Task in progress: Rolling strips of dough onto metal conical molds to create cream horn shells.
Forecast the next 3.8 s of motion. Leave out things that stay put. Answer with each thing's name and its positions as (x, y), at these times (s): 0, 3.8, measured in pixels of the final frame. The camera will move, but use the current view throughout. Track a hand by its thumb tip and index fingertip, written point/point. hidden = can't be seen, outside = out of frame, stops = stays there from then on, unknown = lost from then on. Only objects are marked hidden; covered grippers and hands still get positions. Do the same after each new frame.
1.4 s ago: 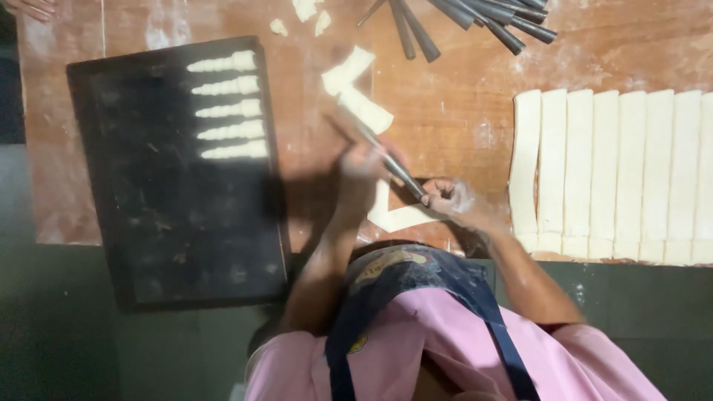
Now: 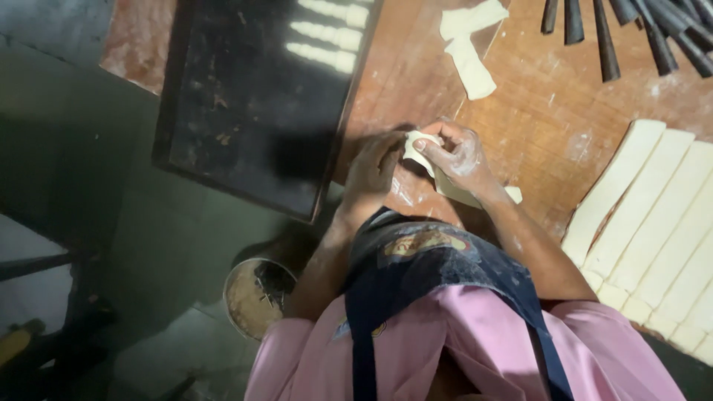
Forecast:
long dough strip: (421, 151) (599, 109)
left hand: (396, 152)/(398, 134) (480, 149)/(492, 183)
right hand: (418, 145)/(419, 144) (535, 150)/(537, 119)

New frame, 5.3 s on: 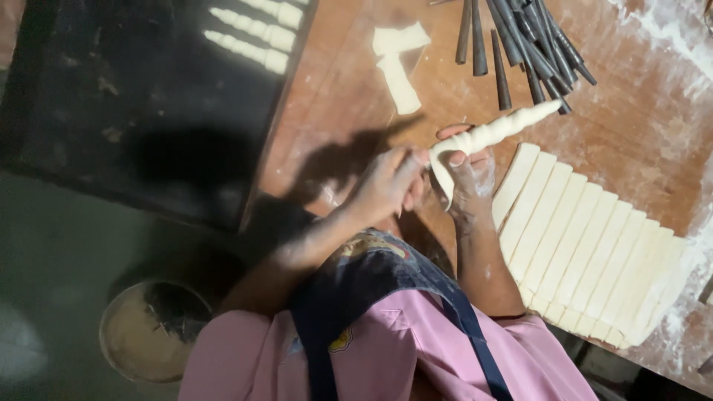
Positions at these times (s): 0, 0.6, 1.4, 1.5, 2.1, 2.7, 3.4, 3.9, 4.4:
metal cone mold: (490, 134) (475, 129) (492, 131) (505, 128) (442, 130) (354, 137) (373, 125) (324, 145) (267, 169)
long dough strip: (490, 134) (475, 129) (492, 131) (505, 128) (442, 130) (354, 137) (373, 125) (324, 145) (267, 169)
short dough offcut: hidden hidden hidden hidden hidden (382, 182) (431, 150) stops
left hand: (423, 152)/(422, 169) (420, 163)/(405, 147) (417, 169)/(402, 149) (416, 171)/(400, 156) (365, 147)/(370, 166) (366, 178)/(362, 146) (368, 176)/(370, 151) (357, 180)/(360, 140) (347, 149)/(334, 111)
right hand: (457, 155)/(445, 132) (454, 144)/(430, 130) (444, 144)/(421, 123) (442, 155)/(425, 120) (387, 175)/(383, 160) (368, 175)/(374, 170) (370, 171)/(358, 135) (390, 151)/(345, 129) (362, 168)/(381, 146)

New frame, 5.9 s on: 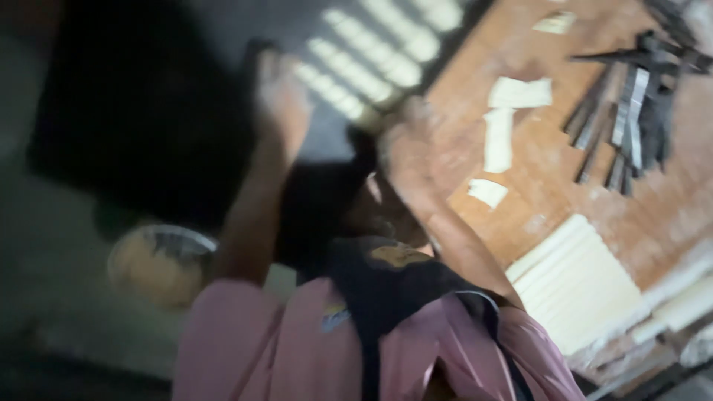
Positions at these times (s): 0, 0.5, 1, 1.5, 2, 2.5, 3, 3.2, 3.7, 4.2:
metal cone mold: (332, 94) (440, 85) stops
long dough strip: (332, 94) (440, 85) stops
metal cone mold: (590, 117) (608, 102) (500, 157) (510, 151) (526, 178) (527, 190) (537, 192) (568, 221) (558, 205) (505, 166)
long dough strip: (544, 250) (544, 250) (544, 250) (513, 233) (572, 276) (609, 240) (517, 203) (549, 230) (533, 220) (496, 200)
left hand: (293, 84)/(291, 65) (296, 89)/(303, 70) (466, 186)/(462, 166) (457, 137)/(461, 127) (461, 185)/(466, 176) (456, 189)/(460, 179) (474, 173)/(472, 169) (495, 191)/(501, 181) (491, 188)/(501, 165) (491, 170)/(494, 156)
right hand: (394, 132)/(394, 126) (572, 131)/(593, 126) (455, 202)/(455, 191) (548, 191)/(552, 179) (566, 256)/(576, 242) (651, 249)/(663, 248) (506, 201)/(514, 190) (475, 200)/(513, 179) (498, 183)/(499, 173) (524, 169)/(494, 155)

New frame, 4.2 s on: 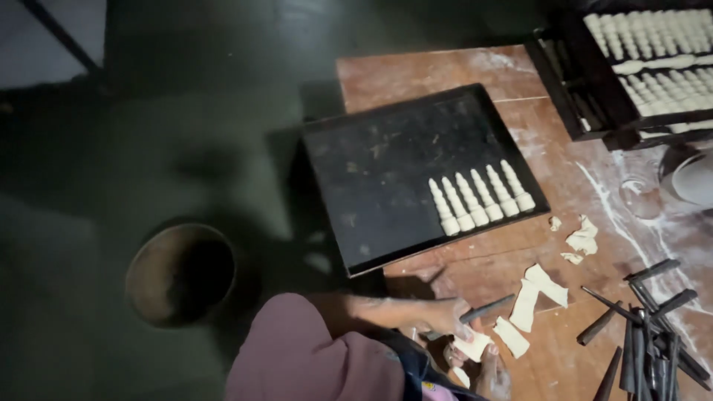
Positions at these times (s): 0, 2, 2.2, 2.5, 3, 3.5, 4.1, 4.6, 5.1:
metal cone mold: (486, 309) (461, 301) (461, 281) (455, 269) (441, 265) (421, 253) (403, 255) (412, 260) (422, 265)
long dough strip: (472, 345) hidden (444, 318) (441, 307) (428, 311) (435, 306) (446, 254) (458, 252) (455, 264)
left hand: (472, 337)/(477, 331) (439, 318)/(440, 303) (444, 303)/(444, 286) (440, 291)/(434, 279) (433, 293)/(430, 284) (421, 272)/(416, 262) (397, 262)/(397, 254) (411, 266)/(400, 279) (425, 267)/(414, 266)

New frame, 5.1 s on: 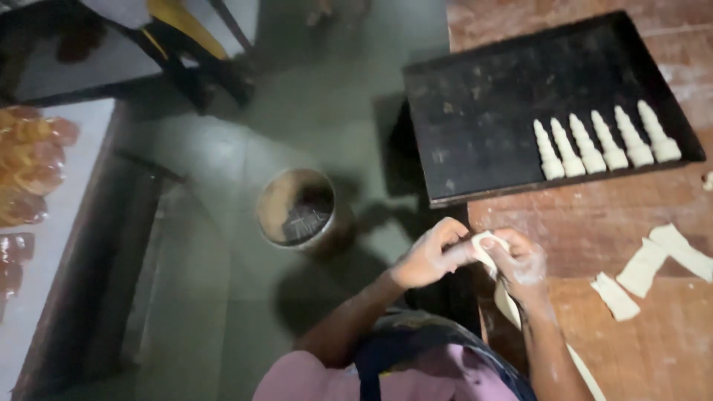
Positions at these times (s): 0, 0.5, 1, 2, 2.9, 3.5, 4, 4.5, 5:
metal cone mold: (475, 244) (486, 251) (496, 252) (521, 256) (571, 241) (554, 243) (549, 217) (554, 233) (558, 240)
long dough strip: (488, 251) (518, 238) (529, 239) (542, 243) (579, 238) (561, 240) (553, 217) (558, 232) (561, 240)
left hand: (475, 247)/(465, 244) (487, 264)/(476, 254) (490, 276)/(482, 264) (491, 266)/(503, 279) (506, 264)/(510, 270) (490, 264)/(499, 283) (483, 238)/(492, 242) (496, 257)/(490, 233) (500, 258)/(494, 242)
right hand: (484, 243)/(481, 240) (505, 232)/(504, 226) (518, 237)/(521, 227) (525, 250)/(525, 235) (550, 244)/(554, 246) (523, 251)/(526, 235) (500, 232)/(503, 218) (499, 243)/(504, 230) (507, 252)/(508, 237)

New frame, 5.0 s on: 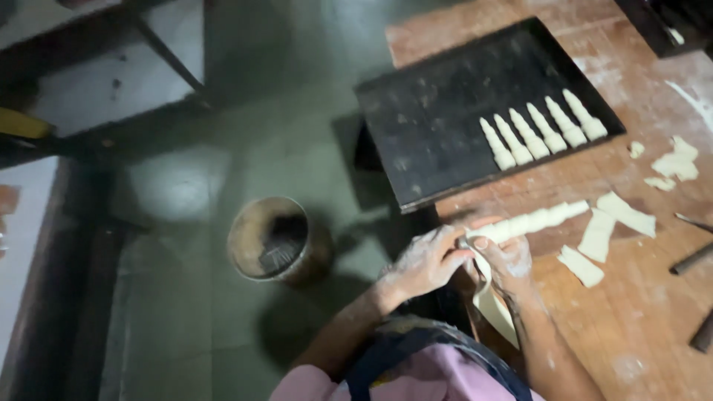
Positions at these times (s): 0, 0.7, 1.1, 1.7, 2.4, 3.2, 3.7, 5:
metal cone mold: (521, 225) (506, 249) (503, 235) (474, 235) (439, 221) (428, 208) (436, 200) (449, 200)
long dough strip: (524, 225) (506, 249) (503, 235) (474, 235) (437, 221) (428, 208) (436, 200) (449, 200)
long dough offcut: hidden hidden hidden hidden (489, 316) (502, 266) stops
left hand: (472, 250)/(465, 235) (444, 262)/(437, 267) (460, 260)/(453, 244) (449, 244)/(446, 243) (440, 256)/(439, 241) (445, 249)/(452, 230) (453, 235)/(456, 219) (429, 176)/(430, 170)
right hand: (476, 243)/(475, 229) (462, 263)/(463, 241) (467, 250)/(459, 239) (442, 266)/(443, 257) (454, 261)/(456, 260) (450, 248)/(440, 224) (448, 256)/(475, 246) (466, 237)/(476, 230)

